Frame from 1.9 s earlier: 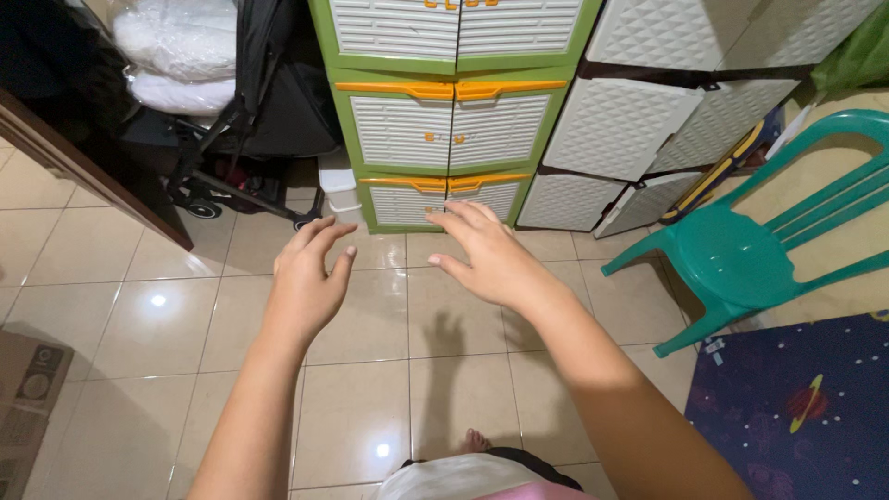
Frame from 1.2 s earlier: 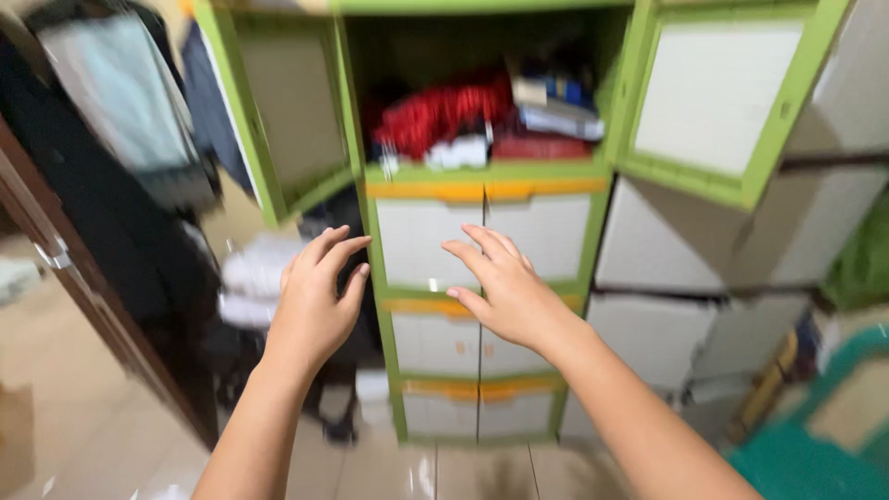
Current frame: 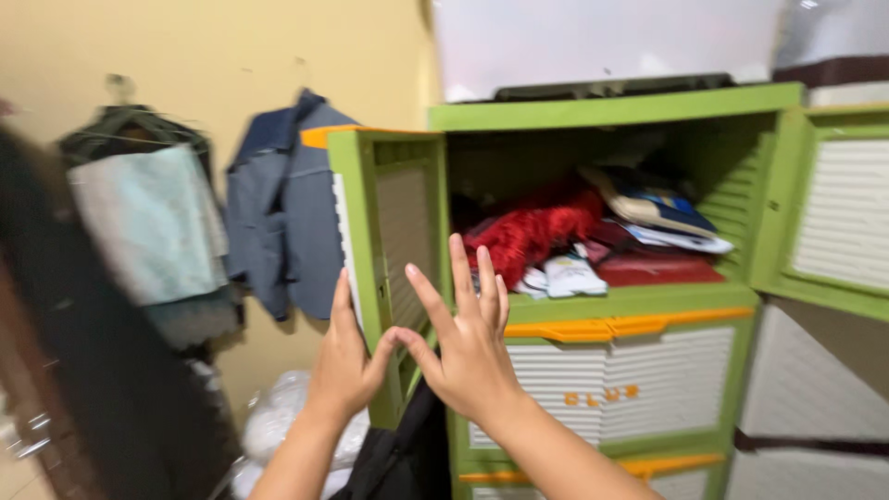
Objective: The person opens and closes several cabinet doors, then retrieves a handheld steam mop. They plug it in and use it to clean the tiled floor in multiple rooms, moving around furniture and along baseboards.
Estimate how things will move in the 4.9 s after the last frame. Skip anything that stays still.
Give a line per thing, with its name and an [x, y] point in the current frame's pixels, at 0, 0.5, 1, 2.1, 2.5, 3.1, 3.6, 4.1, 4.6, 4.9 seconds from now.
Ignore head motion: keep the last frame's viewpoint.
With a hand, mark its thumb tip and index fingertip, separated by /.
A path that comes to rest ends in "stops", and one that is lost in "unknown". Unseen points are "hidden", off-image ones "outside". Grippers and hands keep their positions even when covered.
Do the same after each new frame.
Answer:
green cabinet door with white slats: [389, 264] [505, 221] [516, 219] [505, 226] stops
green cabinet door with white slats: [838, 215] [838, 215] [838, 215] [859, 221] [708, 204] [676, 207] [676, 207] hidden hidden hidden
white quilted cabinet door: outside outside outside outside outside outside outside outside outside [869, 186]
left hand: [395, 328]/[341, 271] [605, 301]/[586, 249] [646, 255]/[626, 231] outside [637, 283]/[638, 262] [646, 303]/[653, 290] outside outside outside outside
right hand: [401, 334]/[411, 269] [608, 320]/[603, 286] [709, 300]/[704, 267] outside [680, 297]/[676, 280] [680, 303]/[681, 284] outside outside outside outside

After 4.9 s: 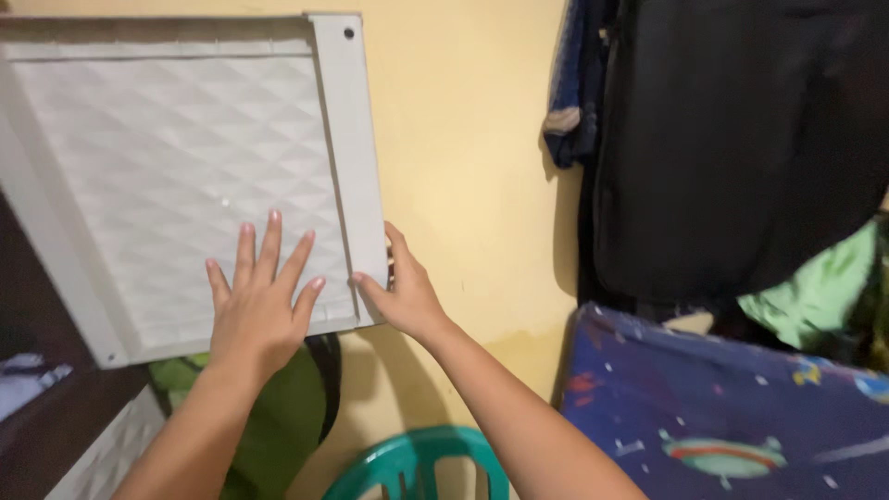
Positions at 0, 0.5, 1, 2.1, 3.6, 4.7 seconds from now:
white quilted cabinet door: [195, 187] [245, 180] stops
white quilted cabinet door: [111, 451] [111, 451] [111, 451] [111, 451] outside outside
left hand: [320, 284]/[310, 234] [225, 324]/[197, 283] outside unknown
right hand: [358, 278]/[381, 221] [290, 308]/[292, 268] outside unknown

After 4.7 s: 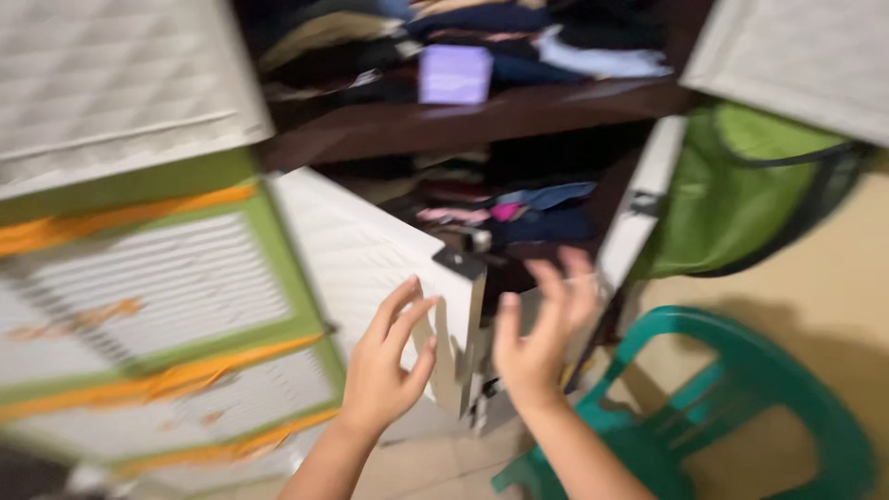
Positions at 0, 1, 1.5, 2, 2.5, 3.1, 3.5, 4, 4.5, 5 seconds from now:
white quilted cabinet door: [806, 62] [806, 62] outside outside outside outside outside outside outside hidden
white quilted cabinet door: [118, 83] [118, 83] [118, 83] [118, 83] [118, 83] [85, 16] [228, 113] [376, 31] [376, 31] hidden
white quilted cabinet door: [375, 271] [411, 227] stops
teal plastic chair: [681, 424] [681, 424] [681, 424] [681, 424] [681, 424] [681, 424] [681, 424] [681, 424] [681, 424] [705, 418]
left hand: [427, 345]/[429, 303] [734, 140]/[748, 104] [805, 110]/[824, 77] [530, 137]/[532, 106] [84, 227]/[94, 227] outside [188, 316]/[234, 297] [501, 194]/[485, 158] [626, 331]/[629, 325] [666, 370]/[670, 368]
right hand: [513, 298]/[531, 270] [856, 124]/[881, 106] outside [562, 122]/[567, 104] [138, 236]/[129, 172] [40, 349]/outside [220, 375]/[166, 356] [523, 203]/[527, 165] [673, 376]/[689, 359] [808, 476]/[858, 483]

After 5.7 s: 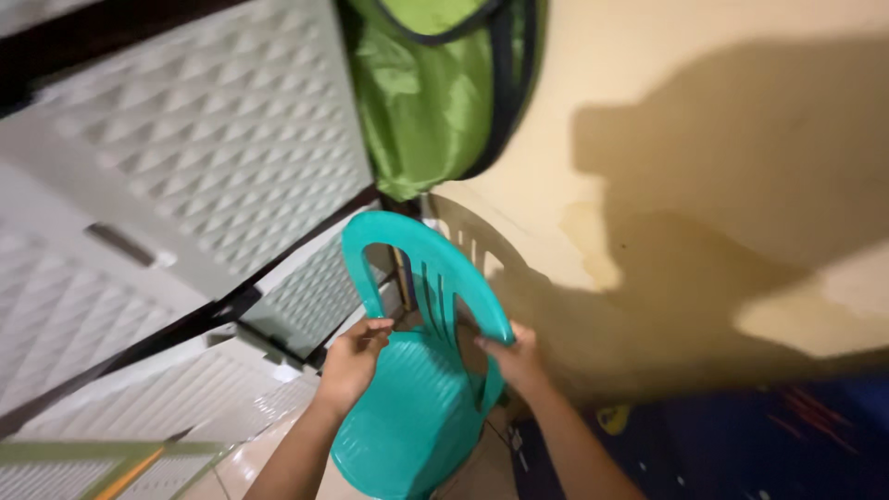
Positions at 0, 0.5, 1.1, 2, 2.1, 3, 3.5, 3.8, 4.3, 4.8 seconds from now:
teal plastic chair: [424, 354] [354, 443] outside hidden hidden hidden hidden hidden hidden hidden
left hand: [383, 336]/[389, 324] [256, 491]/[201, 443] outside unknown
right hand: [481, 344]/[484, 335] [421, 421]/[419, 419] outside unknown

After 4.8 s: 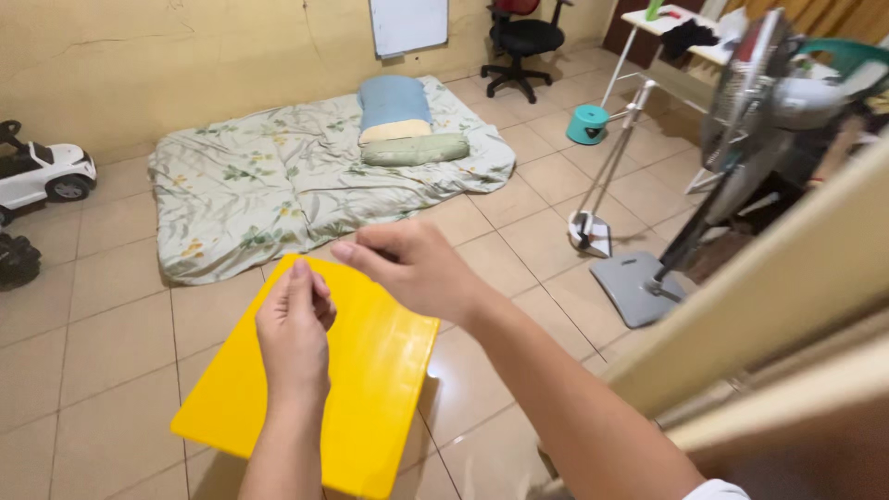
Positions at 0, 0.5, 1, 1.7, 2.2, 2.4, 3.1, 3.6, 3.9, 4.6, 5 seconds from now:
left hand: [297, 270]/[318, 298] [443, 97]/[463, 80] [574, 61]/[581, 61] outside outside outside outside outside outside outside outside
right hand: [344, 250]/[374, 266] [501, 147]/[486, 140] [617, 57]/[608, 57] outside outside outside outside outside outside outside outside

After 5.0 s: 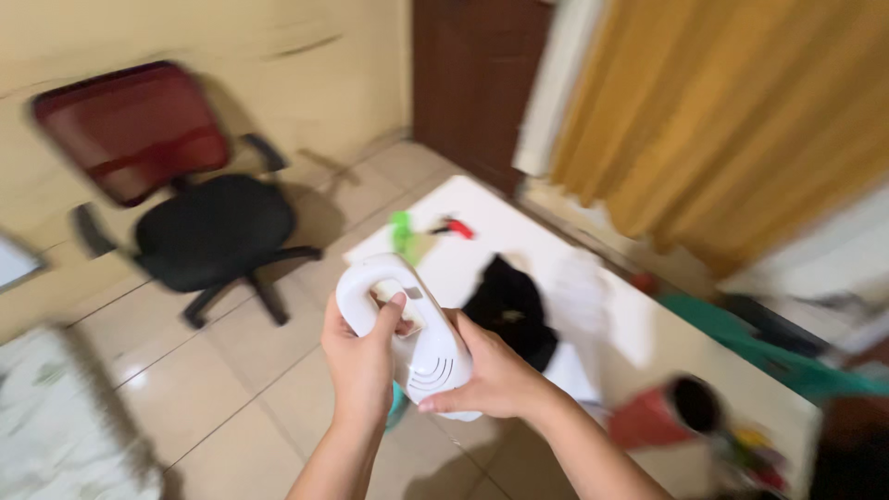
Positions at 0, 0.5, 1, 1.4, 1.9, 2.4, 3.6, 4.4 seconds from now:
white handheld steam mop body: [410, 333] [136, 189] [197, 81] [324, 15] outside [609, 41] [881, 168] outside
white mop pole with black socket: [852, 291] [852, 291] [852, 291] [852, 291] [852, 291] [852, 291] [852, 291] [867, 264]
left hand: [398, 299]/[379, 289] [95, 205]/[134, 194] [190, 81]/[191, 83] [311, 15]/[319, 13] outside [605, 26]/[625, 37] [875, 175]/[873, 195] [870, 255]/[846, 245]
right hand: [427, 411]/[425, 320] [126, 200]/[140, 181] [211, 81]/[213, 105] [331, 30]/[330, 46] [481, 2]/[478, 22] [584, 31]/[608, 62] [848, 147]/[869, 183] outside

